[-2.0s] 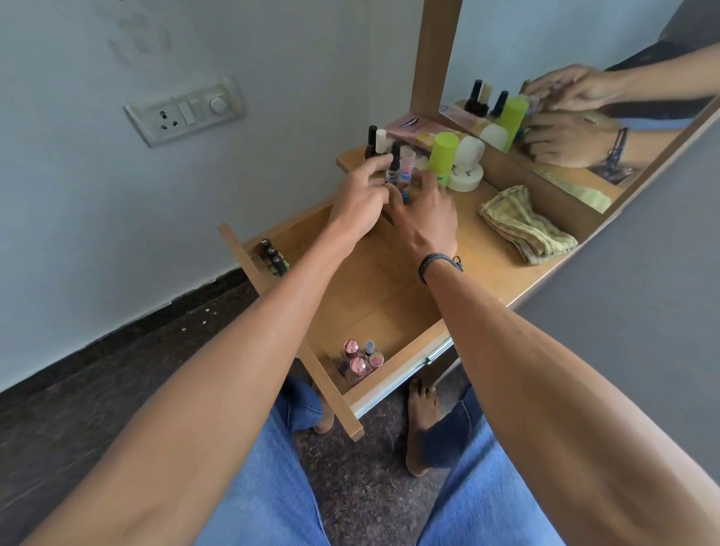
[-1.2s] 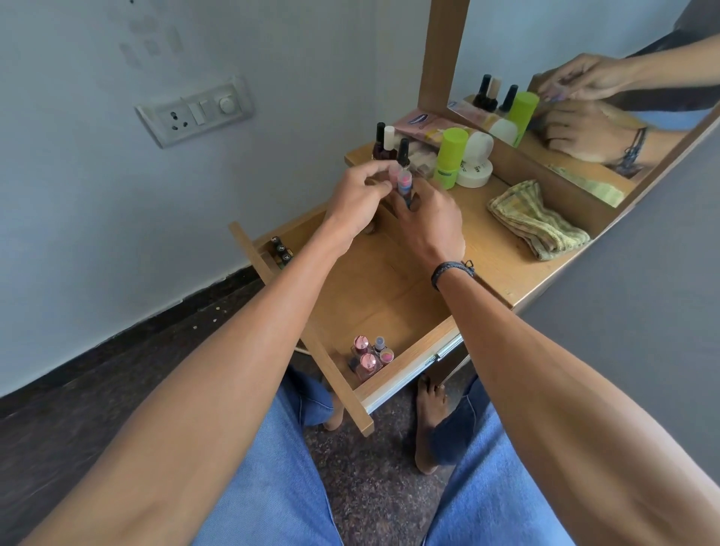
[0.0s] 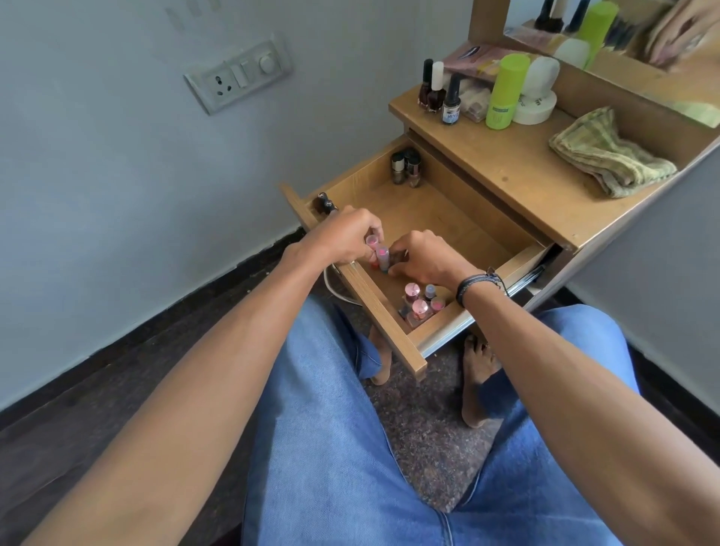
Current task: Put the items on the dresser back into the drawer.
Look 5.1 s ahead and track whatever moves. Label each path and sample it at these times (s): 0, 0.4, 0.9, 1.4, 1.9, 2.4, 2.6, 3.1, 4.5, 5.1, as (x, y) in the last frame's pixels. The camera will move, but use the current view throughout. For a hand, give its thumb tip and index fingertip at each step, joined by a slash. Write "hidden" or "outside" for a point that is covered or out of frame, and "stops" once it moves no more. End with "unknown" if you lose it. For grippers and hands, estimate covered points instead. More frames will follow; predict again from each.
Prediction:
pink and blue lip balm tubes: (379, 254) (376, 255) (366, 259) (366, 260) (365, 263) (370, 257) stops
black-capped nail polish with white label: (451, 102) (451, 102) (451, 102) (451, 102) (451, 102) (451, 102) (451, 102) (451, 102) (424, 185) (441, 189)
left hand: (375, 260)/(378, 246) (359, 260)/(381, 250) (354, 243)/(373, 251) (348, 241)/(373, 258) (343, 244)/(371, 258) (350, 227)/(379, 228) (375, 191)/(396, 175) (459, 125)/(448, 108) (434, 190)/(424, 188) (440, 196)/(437, 195)
right hand: (391, 271)/(389, 263) (391, 270)/(387, 265) (380, 270)/(374, 272) (377, 273)/(372, 270) (378, 275)/(371, 269) (409, 219)/(401, 214) (459, 140)/(451, 137) (500, 128)/(490, 124) (480, 143)/(469, 141) (478, 143)/(467, 141)

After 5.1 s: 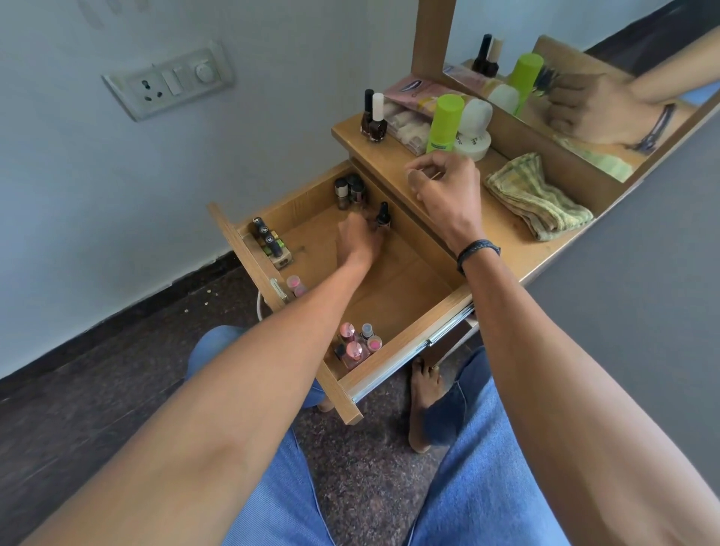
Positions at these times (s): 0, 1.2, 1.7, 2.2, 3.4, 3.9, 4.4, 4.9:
lime green bottle: (444, 124) (446, 124) (431, 134) (372, 188) (386, 229) (387, 229) (391, 224) (388, 223)
left hand: (382, 224)/(380, 223) (371, 130)/(347, 101) (364, 159)/(350, 130) (343, 225)/(365, 193) (365, 256)/(390, 236) (366, 255)/(372, 227) (366, 257)/(383, 225) (356, 253)/(369, 223)
right hand: (416, 178)/(405, 176) (431, 138)/(462, 126) (419, 148)/(442, 141) (362, 208)/(387, 200) (388, 245)/(393, 234) (393, 249)/(392, 247) (394, 246)/(383, 240) (392, 251)/(387, 242)

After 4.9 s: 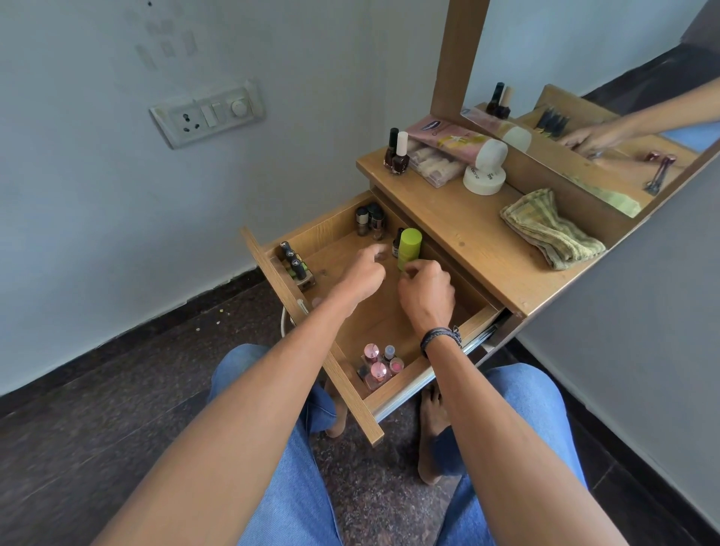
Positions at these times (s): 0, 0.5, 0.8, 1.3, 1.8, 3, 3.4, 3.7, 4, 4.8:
dark nail polish with white cap: (401, 154) (401, 154) (401, 154) (401, 154) (401, 150) (358, 187) (326, 261) (318, 255) (309, 253) hidden
dark nail polish with black cap: (390, 150) (390, 150) (390, 150) (390, 150) (391, 145) (291, 210) (289, 221) (291, 224) (291, 227) (306, 234)
left hand: (376, 276)/(388, 248) (369, 265)/(381, 237) (364, 256)/(372, 229) (357, 218)/(356, 191) (380, 155)/(387, 131) (304, 219)/(291, 213) (299, 229)/(287, 225) (299, 234)/(288, 225) (297, 236)/(287, 222) (310, 238)/(299, 227)
right hand: (411, 274)/(405, 266) (403, 260)/(394, 258) (418, 192)/(409, 192) (402, 157)/(417, 147) (395, 159)/(404, 151) (356, 196)/(364, 191) (328, 271)/(331, 264) (323, 266)/(317, 254) (321, 262)/(318, 255) (321, 254)/(317, 243)

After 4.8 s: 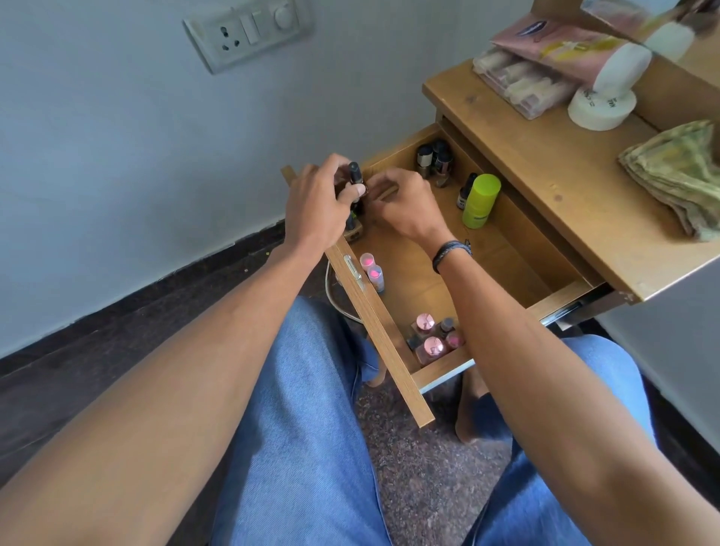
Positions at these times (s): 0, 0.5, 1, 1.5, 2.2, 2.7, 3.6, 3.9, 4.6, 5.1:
dark nail polish with black cap: (356, 180) (364, 195) (362, 212) stops
pink Vaseline tube: (571, 53) (571, 53) (571, 53) (571, 53) (571, 53) (571, 53) (567, 44) (568, 41) (430, 193) (431, 239)
left hand: (360, 185)/(348, 171) (365, 190)/(359, 177) (348, 189)/(357, 180) (324, 181)/(345, 166) (314, 184)/(327, 150) (323, 180)/(329, 149) (536, 105)/(543, 60) (497, 118)/(492, 80) (414, 211)/(401, 184) (409, 247)/(415, 226)
right hand: (372, 204)/(368, 191) (366, 210)/(373, 199) (369, 225)/(367, 215) (369, 225)/(367, 205) (401, 195)/(393, 193) (545, 127)/(540, 126) (592, 102)/(617, 70) (579, 108)/(613, 70) (453, 250)/(479, 214) (445, 273)/(468, 251)

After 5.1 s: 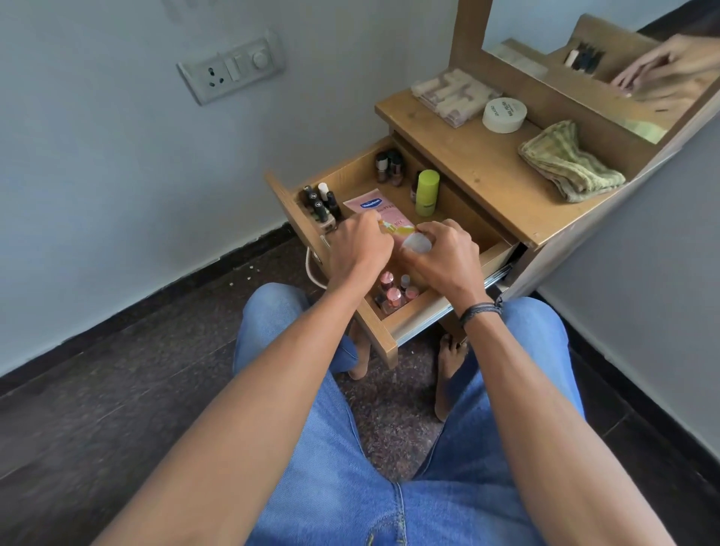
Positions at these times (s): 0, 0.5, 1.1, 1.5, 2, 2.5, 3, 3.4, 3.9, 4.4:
pink Vaseline tube: (388, 221) (387, 236) (386, 236) (379, 234) (379, 234) (377, 240) (377, 238) stops
clear plastic case of small tubes: (454, 97) (454, 97) (454, 97) (454, 97) (454, 97) (454, 97) (454, 97) (454, 97) (446, 93) (437, 97)
left hand: (370, 226)/(374, 211) (372, 234)/(375, 230) (375, 238)/(383, 226) (387, 241)/(390, 230) (382, 243)/(387, 228) (379, 243)/(387, 232) (383, 241)/(392, 231) (379, 240)/(390, 226) (391, 238)/(395, 228) (393, 243)/(397, 232)
right hand: (399, 243)/(417, 228) (406, 261)/(413, 249) (417, 268)/(400, 246) (417, 264)/(400, 243) (414, 264)/(400, 242) (428, 259)/(407, 243) (474, 122)/(475, 107) (442, 110)/(480, 90) (443, 121)/(469, 98) (438, 128)/(458, 95)

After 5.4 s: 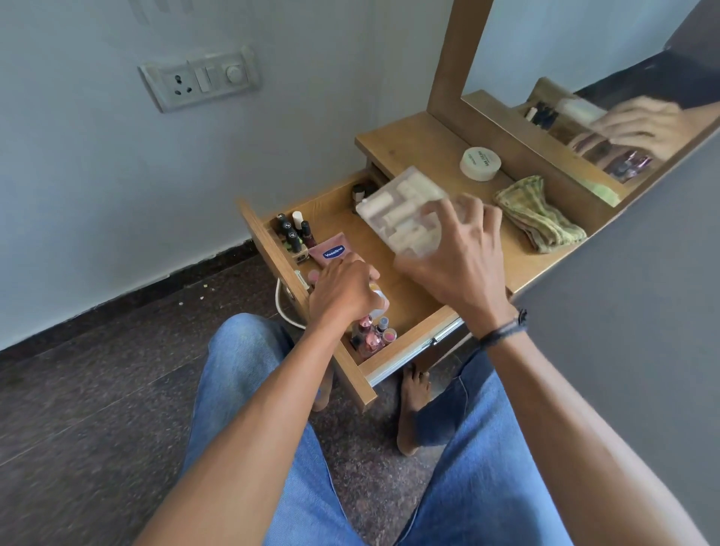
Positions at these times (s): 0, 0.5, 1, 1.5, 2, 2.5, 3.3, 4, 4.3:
pink Vaseline tube: (348, 268) (347, 266) (348, 267) (348, 268) (349, 268) (351, 270) (354, 271) (359, 260) (358, 252)
clear plastic case of small tubes: (407, 216) (417, 268) (410, 283) (406, 284) (408, 284) (410, 284) (433, 282) stops
left hand: (383, 298)/(376, 273) (373, 291)/(368, 276) (372, 293)/(366, 272) (382, 297)/(368, 273) (365, 274)/(368, 264) (360, 279)/(376, 260) (323, 257)/(310, 210) (323, 251)/(302, 206) (324, 253)/(299, 206)
right hand: (401, 257)/(430, 214) (404, 307)/(437, 269) (399, 315)/(430, 281) (419, 299)/(430, 284) (412, 308)/(424, 286) (414, 307)/(417, 288) (340, 304)/(353, 260) (351, 280)/(368, 251) (349, 275)/(367, 246)

